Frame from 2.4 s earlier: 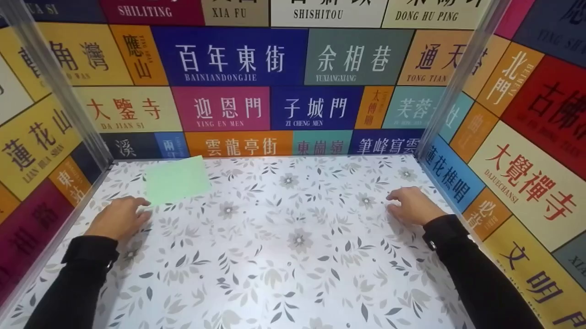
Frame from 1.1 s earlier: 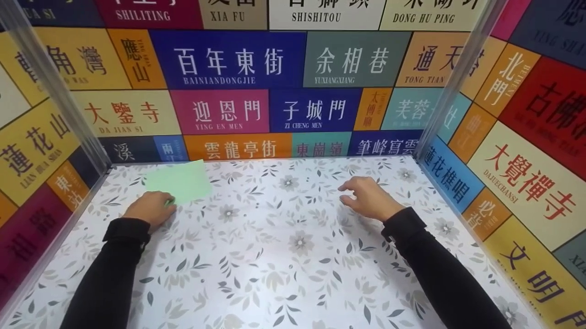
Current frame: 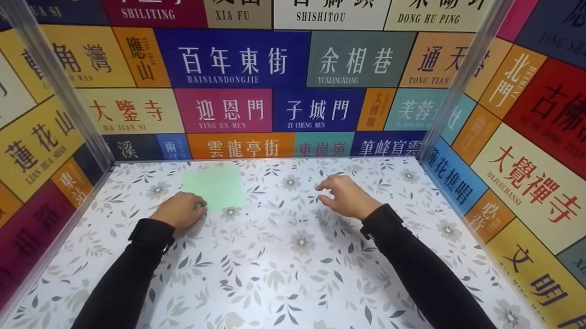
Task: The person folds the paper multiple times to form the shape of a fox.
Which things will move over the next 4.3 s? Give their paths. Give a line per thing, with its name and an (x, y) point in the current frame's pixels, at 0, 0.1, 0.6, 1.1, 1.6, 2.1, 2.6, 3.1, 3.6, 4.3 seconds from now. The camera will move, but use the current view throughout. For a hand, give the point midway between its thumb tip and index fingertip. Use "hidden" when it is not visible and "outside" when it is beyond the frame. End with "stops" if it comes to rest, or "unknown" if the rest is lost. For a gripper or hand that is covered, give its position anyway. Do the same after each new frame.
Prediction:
light green square paper: (212, 187) (216, 189) (232, 192) (255, 196) (268, 201) (274, 205) (282, 211) (288, 215) (290, 222) (290, 234)
left hand: (212, 203) (215, 203) (233, 207) (253, 211) (264, 217) (273, 223) (281, 231) (286, 237) (283, 239) (274, 241)
right hand: (323, 190) (322, 190) (315, 194) (305, 199) (297, 204) (299, 210) (303, 217) (305, 220) (309, 219) (310, 221)

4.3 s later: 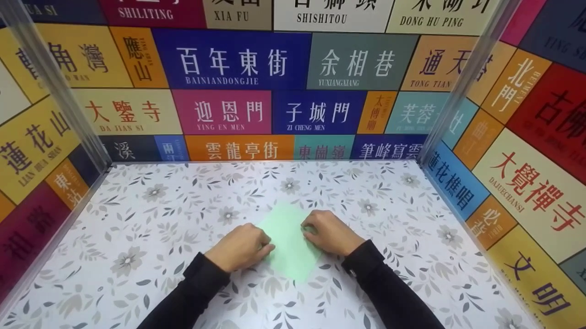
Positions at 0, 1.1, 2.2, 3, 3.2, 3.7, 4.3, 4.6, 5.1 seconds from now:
left hand: (272, 247) (282, 243) (281, 237) (281, 224) (280, 217) (278, 204) stops

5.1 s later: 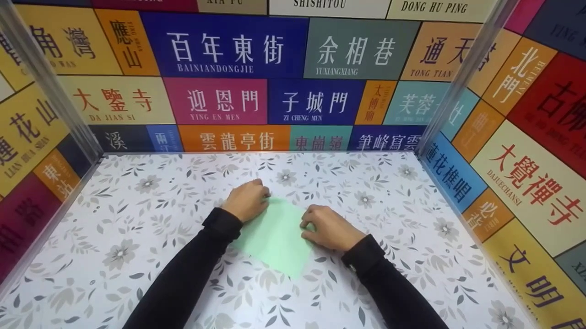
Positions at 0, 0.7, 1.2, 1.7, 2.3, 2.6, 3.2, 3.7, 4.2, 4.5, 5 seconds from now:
light green square paper: (279, 234) (279, 234) (280, 237) (282, 239) (284, 240) (284, 242) (287, 243) stops
left hand: (274, 194) (277, 194) (276, 204) (277, 213) (278, 219) (280, 222) (279, 234) (279, 234) (278, 234) (279, 235) (283, 234)
right hand: (308, 226) (307, 226) (308, 227) (307, 227) (308, 228) (308, 229) (309, 230) (310, 231) (318, 235) stops

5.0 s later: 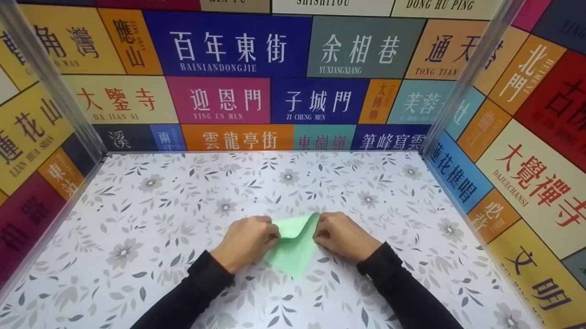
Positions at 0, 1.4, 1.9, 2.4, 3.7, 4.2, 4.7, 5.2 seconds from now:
left hand: (285, 234) (295, 257) (292, 258) (294, 259) (294, 264) stops
right hand: (320, 235) (321, 240) (325, 239) (323, 235) (306, 236) (307, 235) (308, 239) (305, 258)

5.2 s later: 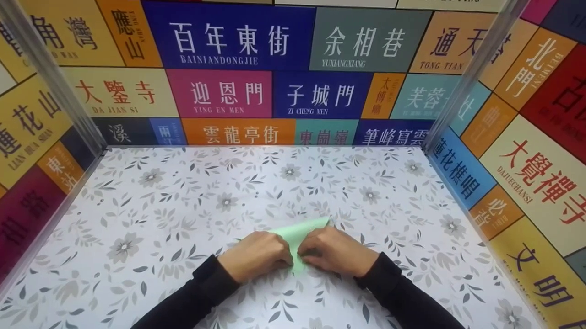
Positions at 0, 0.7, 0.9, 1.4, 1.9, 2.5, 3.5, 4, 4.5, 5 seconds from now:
right hand: (307, 254) (306, 260) (306, 259) (308, 258) (310, 253) (310, 257) (309, 250) (306, 226) (293, 224) (292, 223)

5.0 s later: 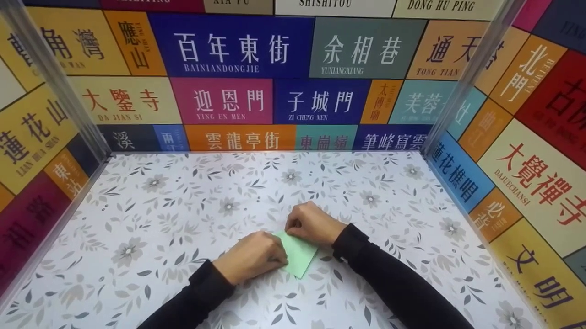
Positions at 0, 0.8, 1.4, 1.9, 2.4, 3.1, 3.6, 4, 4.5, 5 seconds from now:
right hand: (293, 227) (295, 223) (300, 222) (307, 221) (314, 220) (320, 219) (326, 218) (329, 217) (338, 214) (340, 214)

